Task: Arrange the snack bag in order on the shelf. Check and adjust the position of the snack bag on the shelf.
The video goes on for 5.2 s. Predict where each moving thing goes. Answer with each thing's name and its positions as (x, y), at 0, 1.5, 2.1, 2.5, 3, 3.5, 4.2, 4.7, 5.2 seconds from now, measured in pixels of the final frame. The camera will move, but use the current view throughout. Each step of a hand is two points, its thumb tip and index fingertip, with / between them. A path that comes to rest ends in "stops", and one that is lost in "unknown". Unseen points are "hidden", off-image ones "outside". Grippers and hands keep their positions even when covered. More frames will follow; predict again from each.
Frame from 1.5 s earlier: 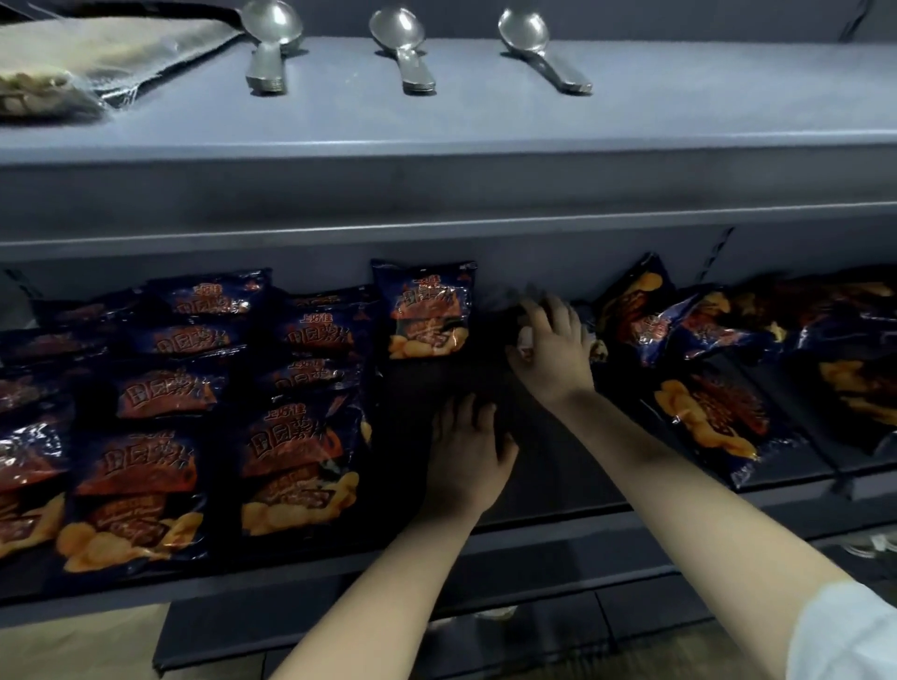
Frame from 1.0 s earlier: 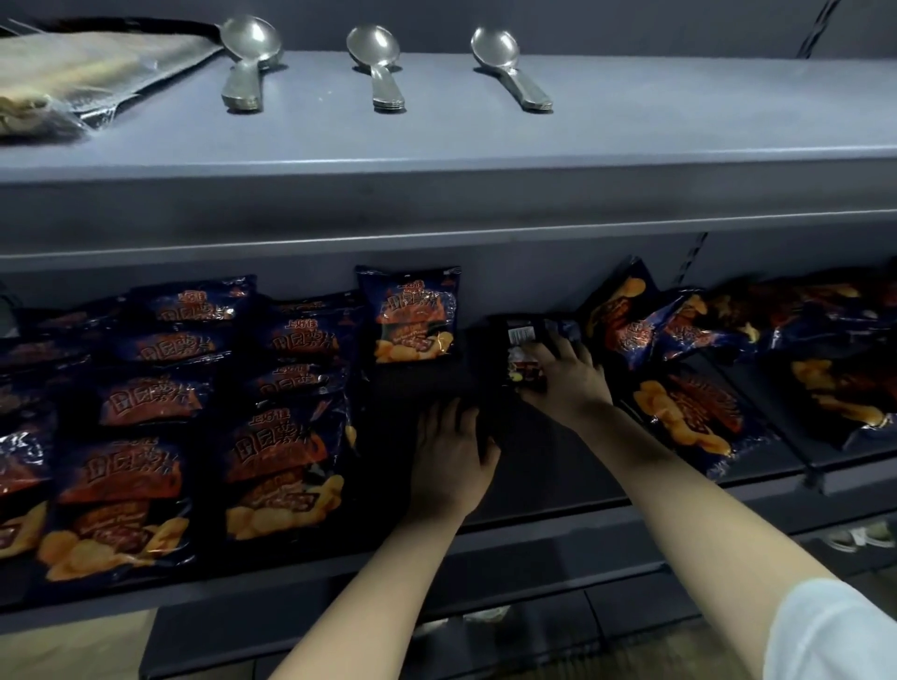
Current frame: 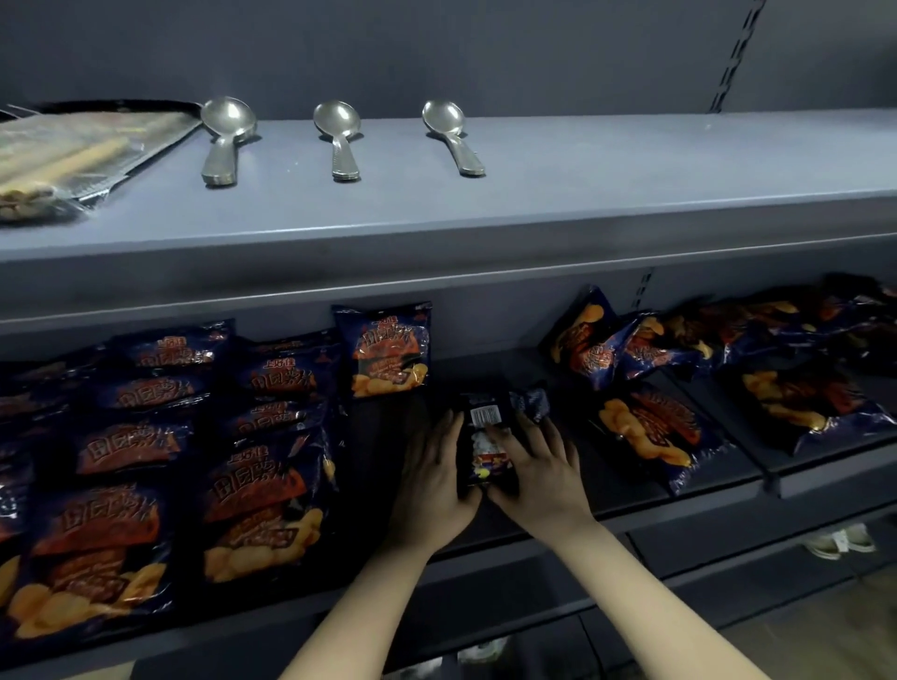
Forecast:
blue chip bag: (502, 435) (493, 477) (465, 411) (488, 373) (441, 368) (392, 380) (395, 373) stops
left hand: (478, 479)/(461, 411) (463, 452)/(455, 428) (430, 433)/(414, 412) (446, 444)/(408, 408) (487, 476)/(464, 426) (485, 475)/(464, 422) (487, 473)/(469, 422) (557, 454)/(545, 398) (662, 436)/(664, 384)
right hand: (484, 479)/(488, 421) (542, 433)/(504, 446) (464, 454)/(477, 421) (493, 415)/(506, 383) (459, 399)/(470, 380) (420, 408)/(436, 373) (438, 411)/(439, 392) (553, 400)/(553, 374) (667, 437)/(680, 396)

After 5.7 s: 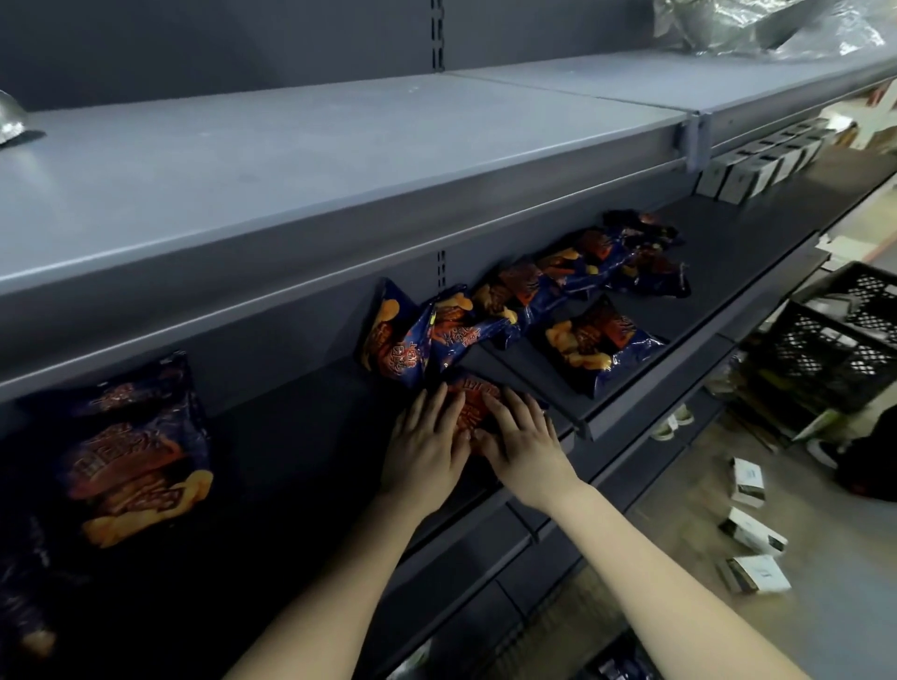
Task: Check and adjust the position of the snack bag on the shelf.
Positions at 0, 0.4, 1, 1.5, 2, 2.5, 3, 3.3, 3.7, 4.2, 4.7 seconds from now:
blue chip bag: (476, 416) (477, 416) (468, 413) (439, 422) (247, 501) (178, 517) (176, 503) (182, 502) (177, 515) stops
left hand: (463, 428)/(457, 387) (462, 435)/(454, 392) (441, 428)/(407, 387) (403, 450)/(373, 409) (244, 542)/(120, 496) (188, 597)/(129, 518) (161, 595)/(127, 515) (192, 612)/(158, 518) (326, 560)/(309, 480) (446, 441)/(433, 379) (586, 402)/(573, 348)
right hand: (478, 430)/(486, 389) (475, 435)/(487, 392) (496, 421)/(528, 383) (477, 449)/(490, 389) (276, 529)/(276, 439) (176, 586)/(163, 474) (197, 579)/(156, 512) (203, 588)/(186, 511) (337, 546)/(333, 479) (462, 424)/(454, 376) (587, 374)/(593, 327)

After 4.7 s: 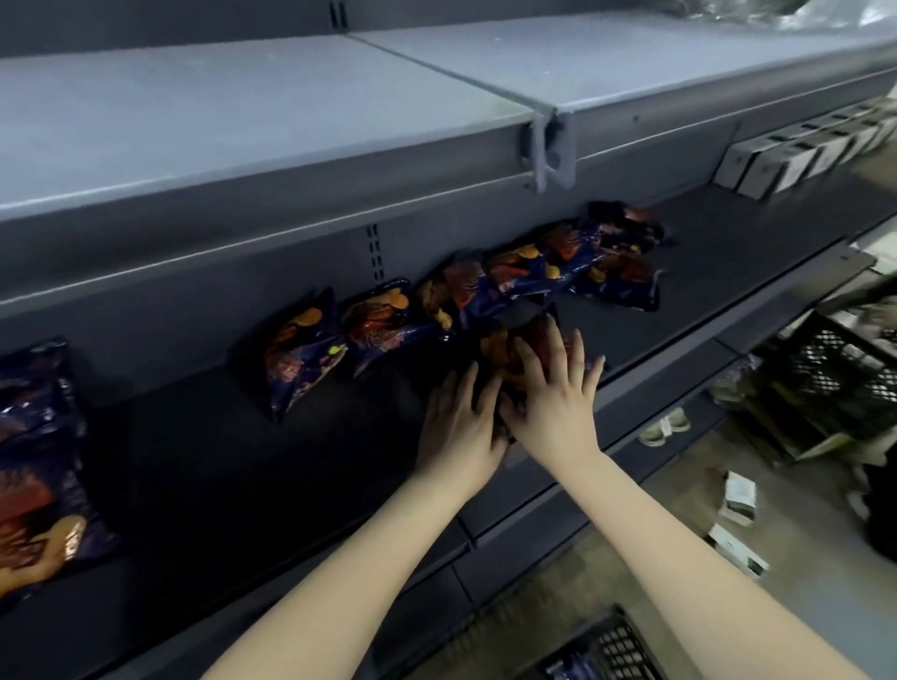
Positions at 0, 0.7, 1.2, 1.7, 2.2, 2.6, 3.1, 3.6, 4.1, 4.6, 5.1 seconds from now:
blue chip bag: (526, 358) (535, 363) (487, 376) (352, 439) (233, 486) (237, 477) (190, 502) outside (4, 557) (17, 564) outside
left hand: (501, 428)/(495, 366) (528, 440)/(523, 388) (472, 393)/(436, 335) (320, 428)/(283, 385) (219, 509)/(164, 467) (195, 504)/(152, 467) (166, 555)/(108, 489) outside (11, 659)/outside (10, 662)/outside (42, 637)/outside
right hand: (508, 396)/(522, 343) (511, 409)/(536, 356) (469, 437)/(486, 377) (349, 509)/(341, 437) (223, 554)/(209, 481) (261, 484)/(283, 428) (222, 522)/(202, 460) (33, 643)/outside (6, 657)/outside outside (28, 587)/(1, 504)

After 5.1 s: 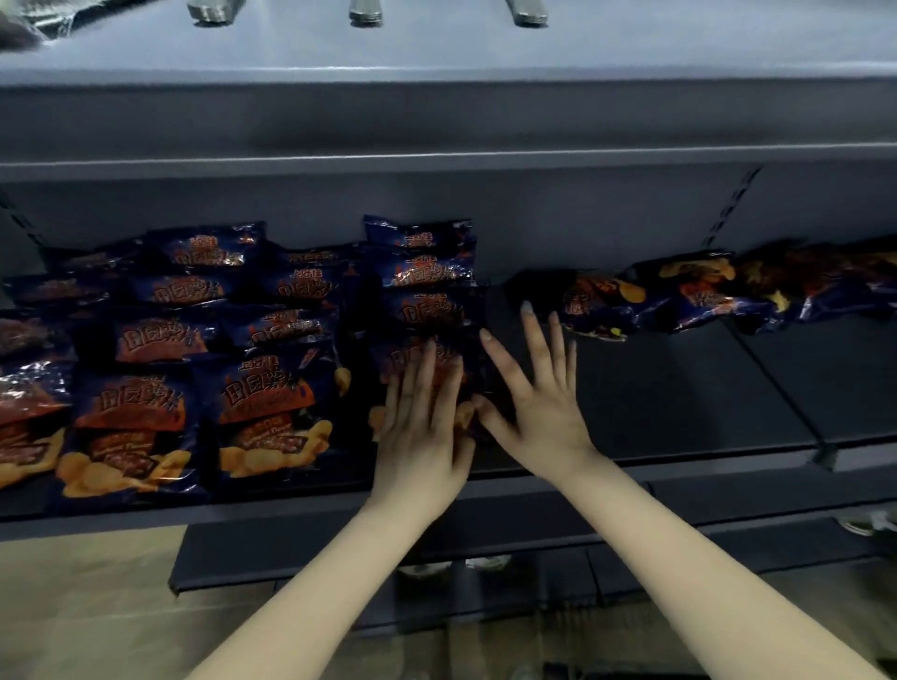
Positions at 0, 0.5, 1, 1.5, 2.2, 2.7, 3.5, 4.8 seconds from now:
blue chip bag: (600, 304) (600, 304) (594, 308) (608, 317) (569, 385) (557, 400) (628, 378) (611, 419)
left hand: (462, 433)/(453, 358) (629, 388)/(641, 311) (636, 344)/(639, 305) (634, 350)/(627, 329) (546, 321)/(570, 317) (501, 338)/(527, 335) (608, 431)/(638, 361) (637, 408)/(619, 377)
right hand: (476, 393)/(485, 327) (660, 391)/(678, 334) (693, 418)/(705, 369) (671, 422)/(677, 377) (637, 354)/(620, 343) (626, 368)/(635, 376) (703, 366)/(690, 361) (668, 405)/(684, 352)

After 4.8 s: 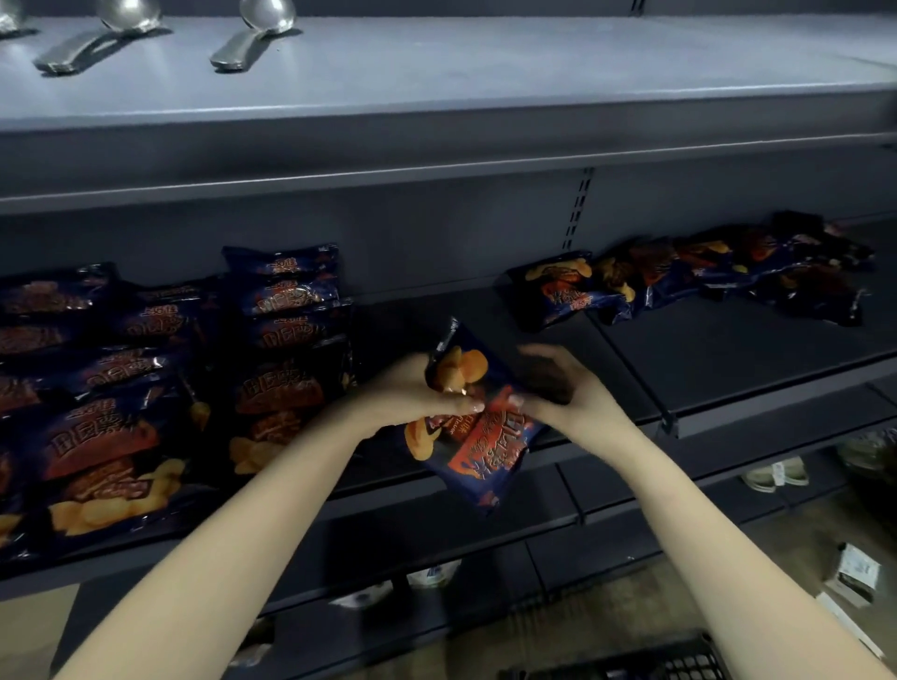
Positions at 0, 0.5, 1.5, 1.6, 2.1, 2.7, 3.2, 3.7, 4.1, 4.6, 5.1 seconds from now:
blue chip bag: (469, 418) (470, 362) (433, 307) (416, 299) (394, 278) stops
left hand: (481, 404)/(469, 377) (442, 361)/(436, 364) (455, 424)/(437, 391) (455, 423)/(437, 389) (453, 422)/(434, 386) (453, 425)/(437, 391) (452, 424)/(437, 390) (451, 423)/(437, 390) (451, 424)/(439, 388) (538, 345)/(528, 309) (689, 300)/(684, 264)
right hand: (507, 398)/(515, 348) (474, 408)/(476, 390) (449, 325)/(453, 307) (434, 320)/(436, 302) (414, 308)/(421, 284) (430, 370)/(423, 348) (462, 398)/(460, 375) (461, 397)/(458, 374) (460, 397)/(455, 372) (552, 327)/(541, 303) (710, 278)/(703, 252)

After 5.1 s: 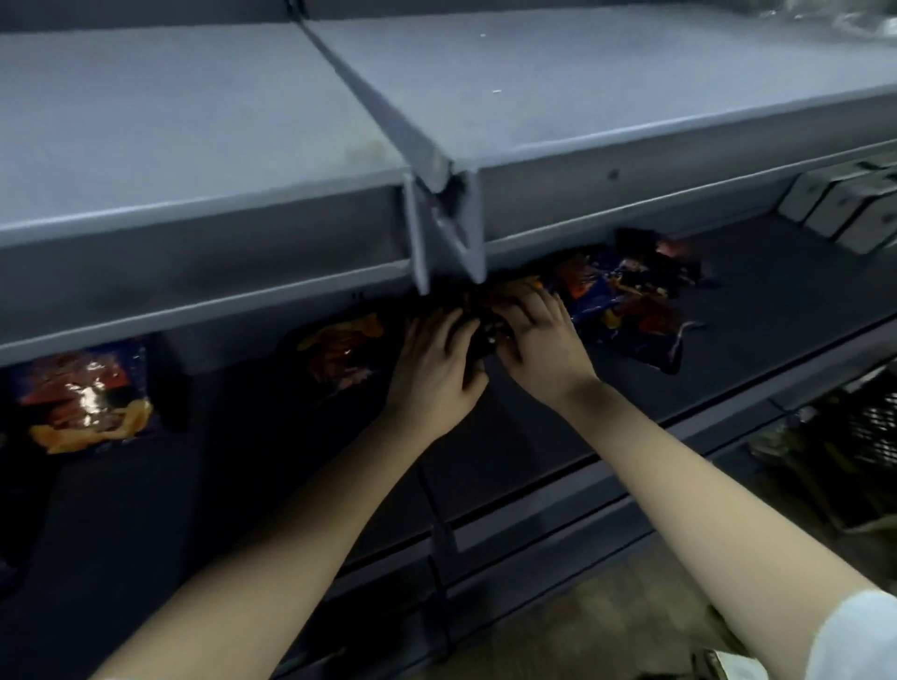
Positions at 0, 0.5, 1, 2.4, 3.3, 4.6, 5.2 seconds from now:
blue chip bag: (645, 329) (648, 310) (640, 331) (290, 345) (122, 391) (149, 417) (148, 416)
left hand: (474, 368)/(469, 323) (598, 374)/(604, 333) (621, 397)/(635, 348) (218, 324)/(194, 283) (10, 403)/(9, 404) (131, 525)/(100, 467) (131, 522)/(100, 464)
right hand: (500, 337)/(496, 302) (629, 335)/(638, 301) (653, 370)/(656, 321) (327, 383)/(303, 345) (141, 383)/(183, 321) (136, 468)/(165, 386) (140, 467)/(170, 390)

